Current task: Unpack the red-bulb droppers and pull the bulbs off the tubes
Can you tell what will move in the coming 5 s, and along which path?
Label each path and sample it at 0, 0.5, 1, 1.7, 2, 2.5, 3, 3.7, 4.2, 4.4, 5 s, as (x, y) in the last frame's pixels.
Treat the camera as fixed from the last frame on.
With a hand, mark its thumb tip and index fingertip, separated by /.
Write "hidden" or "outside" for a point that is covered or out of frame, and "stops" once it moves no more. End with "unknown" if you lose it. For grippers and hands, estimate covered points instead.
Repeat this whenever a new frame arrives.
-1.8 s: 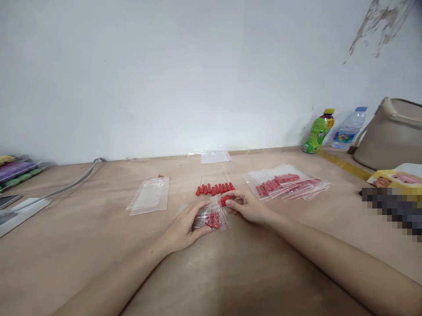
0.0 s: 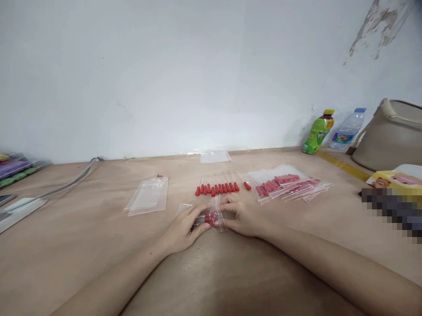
red-bulb droppers: hidden hidden (217, 213) (223, 206) (230, 198) (212, 170) (194, 188) stops
red-bulb dropper: hidden hidden hidden (215, 220) (215, 220) (215, 220) (215, 220) (210, 223) (215, 215) (231, 191) (206, 182)
left hand: (208, 225)/(211, 207) (208, 225)/(212, 207) (208, 226)/(211, 207) (208, 227)/(212, 207) (209, 227)/(212, 207) (207, 236)/(211, 209) (185, 197)/(185, 187) (194, 199)/(193, 185) (197, 208)/(199, 190) (198, 209)/(197, 187) (199, 211)/(197, 188)
right hand: (218, 222)/(214, 216) (217, 227)/(217, 217) (222, 225)/(219, 217) (224, 210)/(222, 206) (234, 188)/(234, 187) (216, 171)/(213, 167) (199, 189)/(195, 186) (224, 225)/(218, 220) (224, 213)/(222, 213) (239, 186)/(240, 187) (205, 186)/(206, 185)

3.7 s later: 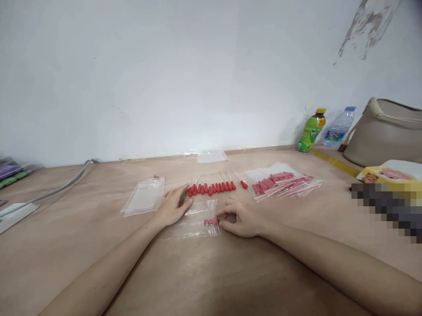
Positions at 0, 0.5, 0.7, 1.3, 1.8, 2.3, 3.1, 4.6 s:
clear zip bag: (194, 219) (199, 218) (198, 213) (199, 218) (199, 218) (197, 217) (190, 227) (144, 196)
clear zip bag: (279, 174) (279, 174) (279, 174) (279, 174) (279, 174) (279, 174) (279, 175) (202, 236)
red-bulb dropper: (208, 222) (212, 214) (228, 190) (203, 182) (202, 184) (201, 185) (201, 185) hidden
left hand: (191, 199)/(190, 185) (194, 208)/(196, 189) (195, 209)/(194, 187) (197, 210)/(194, 188) (196, 211)/(195, 187) (193, 207)/(192, 198) (191, 211)/(186, 212) (211, 221)/(226, 216)
right hand: (221, 223)/(215, 219) (221, 212)/(219, 212) (236, 184)/(236, 185) (202, 186)/(204, 185) (198, 189)/(202, 188) (229, 247)/(215, 228) (281, 181)/(275, 174) (216, 230)/(226, 211)

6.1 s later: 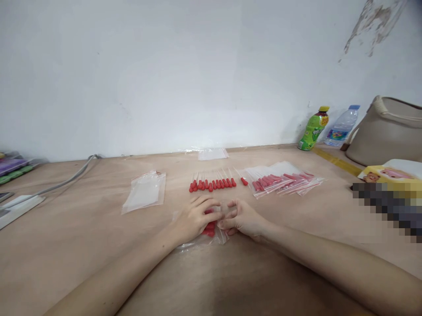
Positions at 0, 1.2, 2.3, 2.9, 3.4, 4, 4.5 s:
clear zip bag: (201, 228) (198, 225) (198, 229) (205, 221) stops
left hand: (216, 217)/(223, 216) (212, 214)/(216, 215) (210, 216)/(215, 215) (207, 224)/(211, 203) stops
right hand: (216, 226)/(226, 206) (223, 218)/(222, 222) (222, 220)/(221, 229) (222, 206)/(216, 209) (219, 219)/(216, 209) (214, 222)/(211, 210) (222, 213)/(215, 209)

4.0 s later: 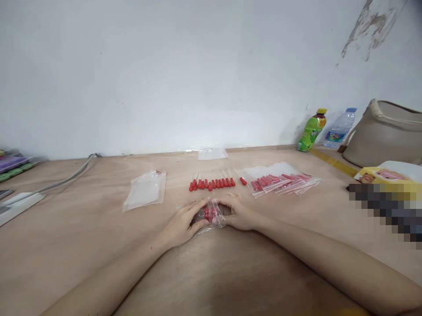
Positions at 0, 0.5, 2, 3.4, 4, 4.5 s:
red-bulb droppers: hidden (217, 208) (205, 181) stops
red-bulb dropper: hidden hidden hidden (224, 197) (218, 181) (217, 181)
right hand: (214, 220)/(210, 209) (221, 211)/(214, 207) (212, 184)/(204, 179) (230, 189)/(228, 190) (219, 179)/(213, 176) (224, 199)/(225, 201)

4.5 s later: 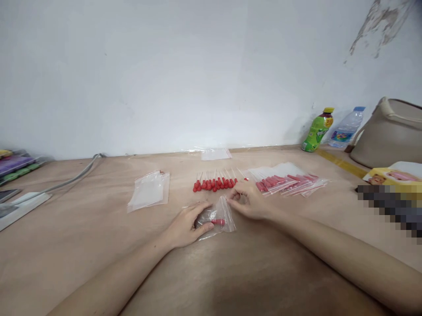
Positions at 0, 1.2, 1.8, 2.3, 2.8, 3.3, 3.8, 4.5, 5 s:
clear zip bag: (214, 219) (213, 219) (213, 221) (204, 217) (151, 187) stops
clear zip bag: (272, 180) (272, 180) (272, 180) (273, 180) (275, 163) (206, 223) stops
red-bulb dropper: (214, 222) (232, 177) (232, 179) (232, 179) hidden hidden hidden hidden hidden
left hand: (213, 225)/(214, 203) (215, 238)/(227, 218) (208, 212)/(209, 197) (198, 202)/(193, 204) (143, 190)/(142, 185) (216, 225)/(217, 199) (216, 230)/(220, 205) stops
right hand: (229, 200)/(230, 201) (232, 180)/(230, 177) (242, 225)/(232, 221) (274, 193)/(267, 180) (291, 153)/(281, 154) (217, 203)/(214, 214) (230, 215)/(226, 217) (225, 215)/(226, 218) (226, 217)/(226, 220)

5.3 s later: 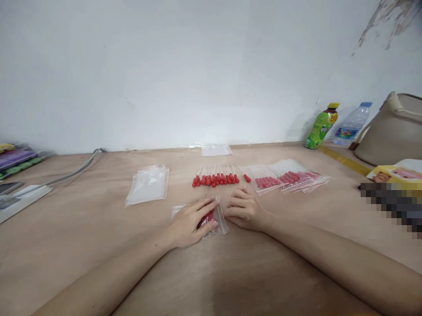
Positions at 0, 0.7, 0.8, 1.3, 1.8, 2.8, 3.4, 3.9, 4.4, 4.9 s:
clear zip bag: (200, 221) (200, 224) (199, 224) (200, 223) (200, 223) (200, 223) (200, 213) (206, 216) (213, 208) (213, 209)
right hand: (225, 213)/(225, 216) (225, 212)/(227, 216) (227, 212)/(228, 217) (226, 213)/(224, 216) (225, 214)/(226, 216) (225, 209)/(224, 213) (227, 212)/(227, 215) (225, 209)/(218, 210) (220, 217)/(220, 204) (222, 208)/(215, 205)

